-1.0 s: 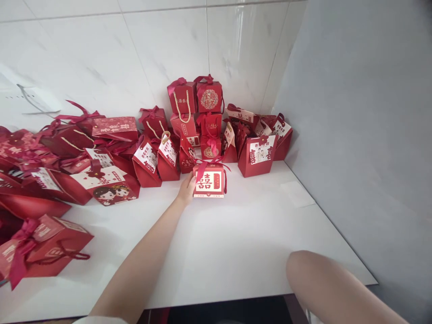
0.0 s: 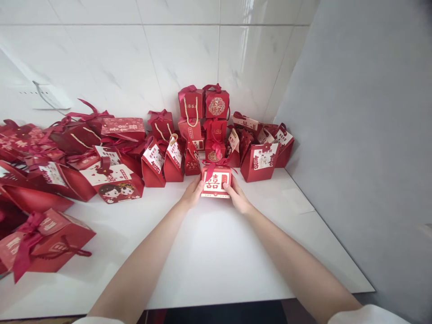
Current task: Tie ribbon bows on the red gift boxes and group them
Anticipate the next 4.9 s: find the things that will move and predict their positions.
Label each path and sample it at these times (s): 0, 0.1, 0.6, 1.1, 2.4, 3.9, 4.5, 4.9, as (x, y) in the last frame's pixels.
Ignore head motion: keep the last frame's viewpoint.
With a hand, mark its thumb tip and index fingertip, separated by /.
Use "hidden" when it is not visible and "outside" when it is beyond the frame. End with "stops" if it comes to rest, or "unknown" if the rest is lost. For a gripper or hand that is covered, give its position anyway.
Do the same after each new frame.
red gift box with ribbon bow and double-happiness label: (216, 182) (220, 180) (219, 179) (219, 178) (214, 175) (211, 171) (214, 172) (216, 175)
left hand: (204, 180)/(209, 173) (208, 185)/(213, 173) (208, 183)/(208, 170) (209, 182)/(210, 171) (200, 177)/(208, 172) (196, 174)/(204, 170) (193, 171)/(219, 184) (195, 171)/(208, 192)
right hand: (224, 182)/(225, 170) (228, 179)/(226, 169) (227, 177)/(225, 170) (227, 177)/(225, 171) (229, 181)/(229, 163) (222, 184)/(233, 166) stops

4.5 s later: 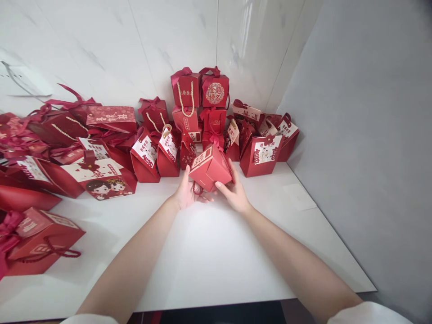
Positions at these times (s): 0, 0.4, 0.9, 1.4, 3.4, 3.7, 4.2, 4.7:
left hand: (188, 165)/(216, 180) (190, 166)/(204, 189) (193, 166)/(206, 187) (207, 178)/(205, 167) (196, 166)/(208, 165) (195, 167)/(195, 158) (205, 174)/(204, 164) (209, 182)/(202, 163)
right hand: (219, 182)/(230, 159) (220, 180)/(228, 161) (224, 176)/(231, 159) (230, 172)/(227, 162) (227, 174)/(224, 166) (225, 176)/(224, 165) stops

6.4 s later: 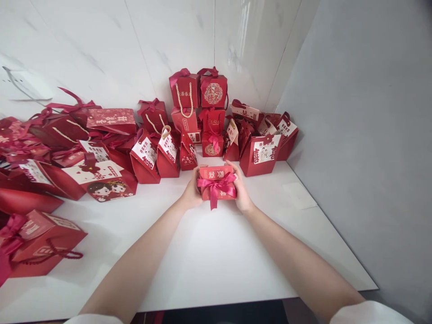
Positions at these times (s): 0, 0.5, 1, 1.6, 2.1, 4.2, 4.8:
red gift box with ribbon bow and double-happiness label: (217, 183) (217, 183) (221, 178) (216, 172) (210, 169) (211, 181) (210, 170)
left hand: (216, 199)/(207, 168) (217, 200)/(208, 169) (216, 196)/(209, 166) (199, 167)/(205, 184) unknown
right hand: (233, 174)/(227, 163) (233, 174)/(227, 165) (240, 169)/(224, 165) (238, 168)/(220, 178) (231, 171)/(219, 165) (230, 179)/(226, 167) (230, 182)/(228, 164)

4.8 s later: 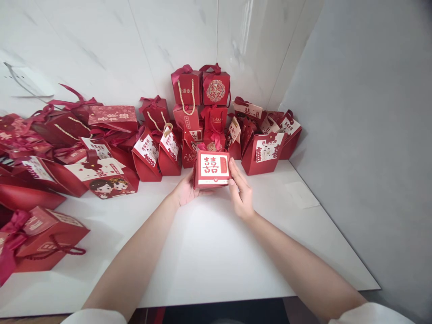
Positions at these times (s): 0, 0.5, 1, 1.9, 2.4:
red gift box with ribbon bow and double-happiness label: (212, 168) (205, 177) (205, 189) (215, 210) (209, 203)
left hand: (197, 168)/(211, 169) (187, 161)/(203, 164) (197, 169)/(198, 172) (234, 206)/(204, 178) (223, 208)/(220, 169)
right hand: (232, 180)/(231, 162) (225, 184)/(225, 166) (225, 193)/(228, 161) (240, 168)/(236, 168) (241, 167)/(235, 168)

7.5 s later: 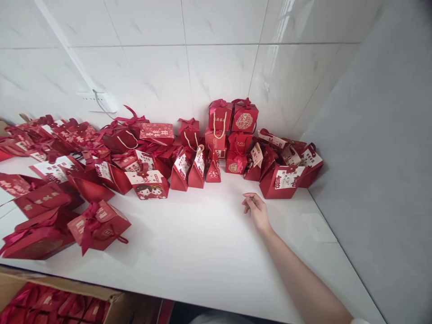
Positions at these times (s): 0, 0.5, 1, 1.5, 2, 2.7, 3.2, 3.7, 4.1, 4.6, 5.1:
red gift box with ribbon bow and cord handles: (99, 226) (99, 226) (99, 226) (177, 215) (218, 216) (216, 233) (215, 227) (213, 230) (212, 231) (212, 231) (214, 236)
right hand: (247, 196)/(244, 196) (247, 197)/(245, 197) (248, 197)/(245, 198) (247, 197)/(245, 197) (243, 203)/(238, 194) (229, 219)/(225, 214) (236, 213)/(234, 213) (228, 221)/(224, 209) (228, 220)/(223, 212) (224, 225)/(228, 237) (223, 225)/(228, 238)

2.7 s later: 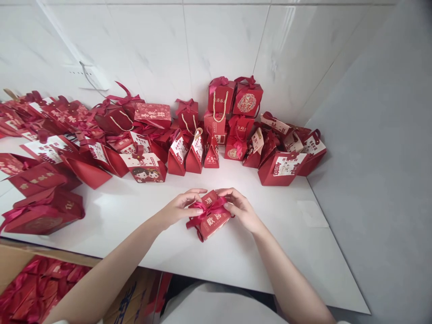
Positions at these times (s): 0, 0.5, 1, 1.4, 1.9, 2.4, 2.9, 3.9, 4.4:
red gift box with ribbon bow and cord handles: (210, 215) (209, 210) (207, 213) (206, 214) (206, 214) (207, 218) (210, 224) (214, 225) (214, 226)
left hand: (204, 211)/(200, 210) (196, 208)/(199, 210) (194, 203)/(189, 213) (196, 200)/(193, 211) (198, 202)/(187, 210) (209, 211)/(197, 213) (215, 221)/(210, 220) (199, 211)/(210, 203) (201, 206)/(207, 205)
right hand: (224, 203)/(220, 198) (231, 198)/(229, 197) (222, 205)/(219, 193) (223, 203)/(218, 196) (218, 208)/(221, 220) (217, 208)/(222, 221) (221, 202)/(226, 219) (226, 218)/(216, 201) (226, 210)/(217, 202)

